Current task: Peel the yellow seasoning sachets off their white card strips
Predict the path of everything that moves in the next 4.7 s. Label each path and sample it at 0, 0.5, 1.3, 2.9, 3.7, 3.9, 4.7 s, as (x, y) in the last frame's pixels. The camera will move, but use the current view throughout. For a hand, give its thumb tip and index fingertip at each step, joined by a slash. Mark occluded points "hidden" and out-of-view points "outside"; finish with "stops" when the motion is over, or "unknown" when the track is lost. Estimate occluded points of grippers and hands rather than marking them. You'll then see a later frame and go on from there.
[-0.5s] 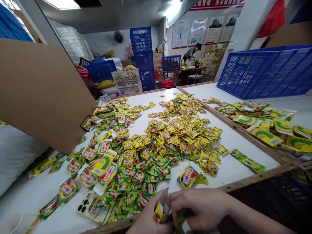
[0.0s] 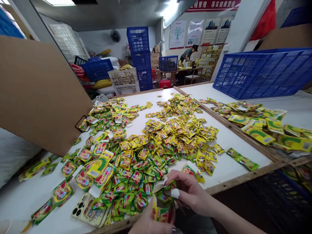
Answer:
small yellow-green carton: (161, 209) (167, 212) (181, 167) (178, 168) stops
small yellow-green carton: (102, 179) (102, 179) (102, 179) (102, 179) (125, 183) (136, 187) (151, 204)
green sachets: (167, 192) (168, 198) hidden hidden hidden hidden hidden
green sachets: hidden hidden hidden (146, 177) (147, 184) (163, 169) (156, 201)
left hand: outside/(172, 215) outside/(174, 223) (132, 164)/(135, 159) (132, 179)/(130, 169) (131, 175)/(133, 161) (149, 179)/(148, 173) (167, 228)/(166, 201)
right hand: (171, 189)/(167, 183) (180, 194)/(168, 193) (186, 159)/(179, 151) (150, 179)/(147, 176) (153, 183)/(148, 178) (164, 169)/(162, 164) (168, 198)/(162, 208)

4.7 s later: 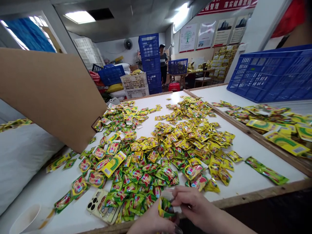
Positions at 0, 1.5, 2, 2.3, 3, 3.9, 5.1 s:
small yellow-green carton: (165, 207) (178, 192) stops
small yellow-green carton: (114, 164) (114, 164) (119, 161) (133, 170) (157, 190) (163, 205) (165, 192)
green sachets: hidden (159, 176) (167, 172) (166, 163) (163, 190) hidden hidden
left hand: outside/(178, 207) (159, 186)/(158, 181) (126, 161)/(119, 155) (133, 166)/(135, 163) (171, 205)/(168, 187) (175, 222)/(175, 193) (147, 166)/(151, 163)
right hand: (180, 204)/(174, 214) (165, 175)/(161, 159) (168, 170)/(167, 167) (166, 163)/(165, 158) (175, 189)/(160, 192) (183, 214)/(168, 219) (154, 164)/(155, 156)

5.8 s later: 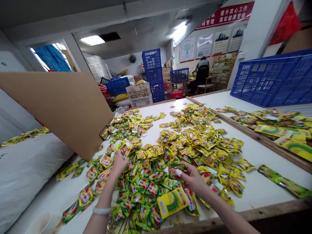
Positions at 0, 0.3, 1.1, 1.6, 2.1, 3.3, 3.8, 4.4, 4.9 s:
small yellow-green carton: (124, 152) (156, 182) (170, 201) (188, 192) (190, 190) stops
small yellow-green carton: (101, 187) (101, 187) (101, 187) (101, 187) (101, 187) (101, 187) (101, 189) (148, 193) (161, 200)
green sachets: (176, 170) (170, 165) (175, 190) hidden hidden hidden hidden hidden hidden
yellow sachets: hidden hidden hidden hidden hidden (155, 167) (165, 169) (164, 168) (166, 188)
left hand: (131, 156)/(128, 152) (162, 194)/(164, 187) (182, 232)/(178, 217) (167, 183)/(165, 170) (121, 170)/(120, 165) (151, 171)/(151, 167) (101, 179)/(88, 188) (152, 190)/(153, 184) (174, 213)/(170, 194)
right hand: (175, 170)/(175, 168) (169, 167)/(168, 161) (181, 190)/(177, 195) (186, 172)/(183, 174) (169, 158)/(164, 159) (156, 170)/(159, 162) (164, 168)/(163, 167) (165, 172)/(163, 166) (176, 193)/(163, 193)

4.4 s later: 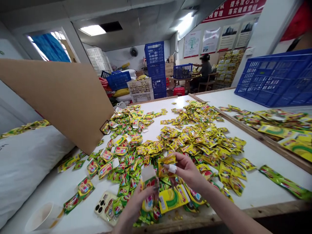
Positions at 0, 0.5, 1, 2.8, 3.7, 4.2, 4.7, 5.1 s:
small yellow-green carton: (207, 174) (207, 174) (207, 174) (207, 174) (204, 187) hidden hidden hidden
small yellow-green carton: (149, 189) (163, 196) (172, 214) (168, 201) hidden hidden hidden hidden
yellow sachets: (167, 165) (167, 184) hidden hidden hidden hidden hidden hidden
left hand: (153, 185)/(154, 179) (175, 209)/(171, 190) (180, 229)/(177, 204) (168, 192)/(167, 189) unknown
right hand: (167, 168)/(165, 163) (177, 190)/(165, 189) (206, 203)/(197, 197) (206, 182)/(207, 179) (199, 200)/(198, 169) outside/(296, 117) (183, 137)/(181, 131) (148, 150)/(146, 141)

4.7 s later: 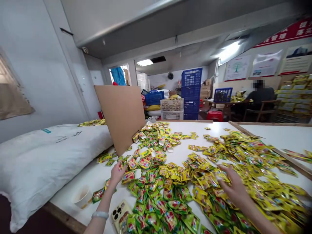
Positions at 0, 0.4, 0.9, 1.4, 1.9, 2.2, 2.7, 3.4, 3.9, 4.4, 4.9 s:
small yellow-green carton: (149, 204) (149, 204) (149, 204) (149, 204) (149, 204) (149, 204) (149, 204) (146, 217) (149, 196) outside outside
yellow sachets: hidden hidden hidden hidden hidden (224, 224) outside outside outside outside outside
left hand: (126, 165)/(123, 160) (143, 167)/(139, 162) (153, 158)/(152, 154) (163, 158)/(162, 155) (179, 193)/(181, 194) outside (210, 232)/outside (161, 227)/(164, 218) (157, 206)/(155, 201) outside outside
right hand: (219, 176)/(217, 167) (171, 174)/(170, 163) (196, 198)/(187, 184) unknown

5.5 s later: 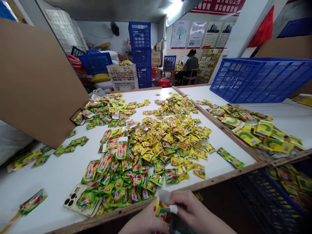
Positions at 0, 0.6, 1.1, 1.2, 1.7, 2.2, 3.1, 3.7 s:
small yellow-green carton: (121, 149) (121, 149) (121, 149) (121, 149) (121, 149) (122, 148) (153, 181) (159, 202)
yellow and green sachets: hidden hidden (181, 170) (178, 168) (164, 175) (174, 175) (163, 172) (163, 187)
left hand: outside/(173, 216) (172, 180)/(173, 169) (165, 170)/(166, 173) (163, 170)/(162, 175) (163, 172)/(162, 175) (124, 144)/(118, 145) (168, 196)/(163, 186) (172, 222)/(168, 217)
right hand: (171, 207)/(171, 217) (218, 147)/(218, 143) (187, 164)/(190, 166) (186, 163)/(189, 165) (170, 174)/(170, 172) (178, 174)/(174, 173) (166, 174)/(158, 174) (169, 183)/(168, 187)

